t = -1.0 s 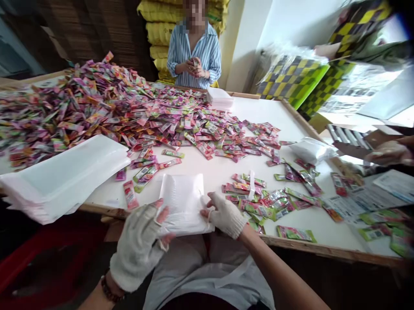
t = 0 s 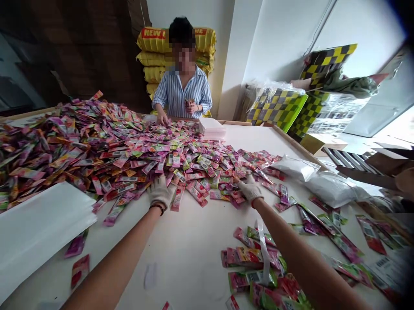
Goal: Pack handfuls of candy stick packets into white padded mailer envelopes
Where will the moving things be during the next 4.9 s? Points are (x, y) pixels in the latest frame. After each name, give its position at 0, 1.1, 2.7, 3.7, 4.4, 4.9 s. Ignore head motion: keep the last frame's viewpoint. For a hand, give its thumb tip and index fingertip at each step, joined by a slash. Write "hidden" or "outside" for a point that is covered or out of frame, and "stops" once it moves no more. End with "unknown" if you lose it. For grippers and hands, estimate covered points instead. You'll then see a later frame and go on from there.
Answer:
handful of candy stick packets: (204, 179) (225, 249) (237, 261) (234, 247) (243, 266) (238, 240)
left hand: (176, 179)/(163, 173) (201, 302)/(201, 255) (209, 244)/(209, 233) (219, 252)/(218, 238) (224, 252)/(222, 237) (214, 256)/(214, 243)
right hand: (235, 177)/(242, 175) (287, 258)/(284, 257) (298, 302)/(284, 280) (254, 251)/(254, 246) (264, 302)/(258, 288) (264, 242)/(263, 233)

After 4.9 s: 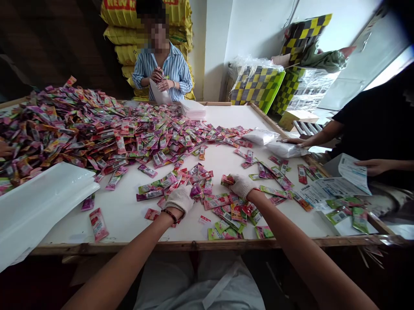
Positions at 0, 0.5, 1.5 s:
handful of candy stick packets: (210, 188) (200, 202) (191, 197)
left hand: (192, 198)/(193, 191) (171, 212)/(176, 207) unknown
right hand: (228, 187)/(229, 183) (220, 206)/(217, 199) (216, 198)/(212, 191)

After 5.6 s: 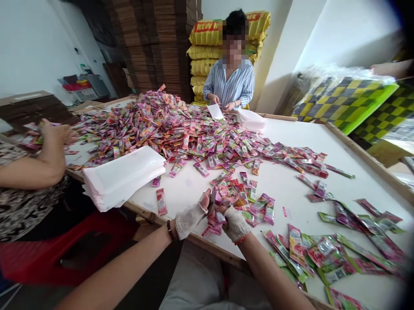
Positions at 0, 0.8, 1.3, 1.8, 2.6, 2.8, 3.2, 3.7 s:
white padded mailer envelope: (125, 171) (165, 180) (203, 198) (195, 208) (200, 199) (199, 198) (200, 198) (219, 204)
handful of candy stick packets: (217, 209) (251, 216) (242, 217) (235, 218) (233, 220) (233, 216) (235, 218) (248, 212)
left hand: (211, 194)/(214, 191) (170, 193)/(174, 186) (228, 211)/(229, 213) (225, 212)/(226, 217) (227, 207)/(228, 210) (230, 210)/(229, 212) (231, 210)/(231, 214) (230, 188)/(228, 188)
right hand: (215, 207)/(218, 207) (240, 219)/(249, 217) unknown

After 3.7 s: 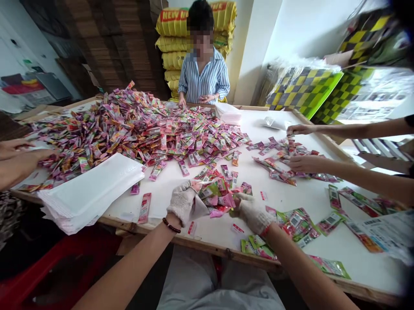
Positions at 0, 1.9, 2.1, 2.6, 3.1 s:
white padded mailer envelope: (196, 202) (201, 228) (204, 231) (209, 234) (280, 145)
left hand: (205, 185)/(205, 184) (216, 289)/outside (194, 285)/(188, 306) (186, 269)/(183, 295) (170, 260)/(170, 237)

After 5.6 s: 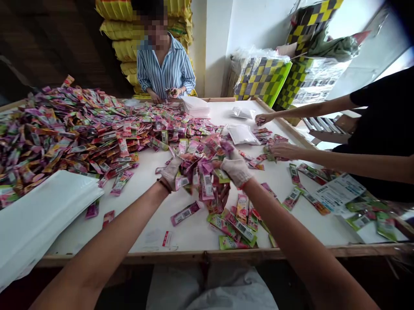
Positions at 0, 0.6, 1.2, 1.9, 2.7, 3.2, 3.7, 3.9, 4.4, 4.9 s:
bunch of candy stick packets: (206, 165) (210, 192) (199, 192) (210, 195) (214, 190) (231, 194) (227, 191) (221, 191) (220, 188) (219, 188)
right hand: (212, 164)/(217, 144) (235, 219)/(231, 191) (207, 215)/(203, 211) (230, 207)/(224, 197) (243, 186)/(236, 177) (259, 200)/(254, 195) (230, 184)/(232, 179) (223, 188)/(226, 181) (238, 187)/(237, 185) unknown

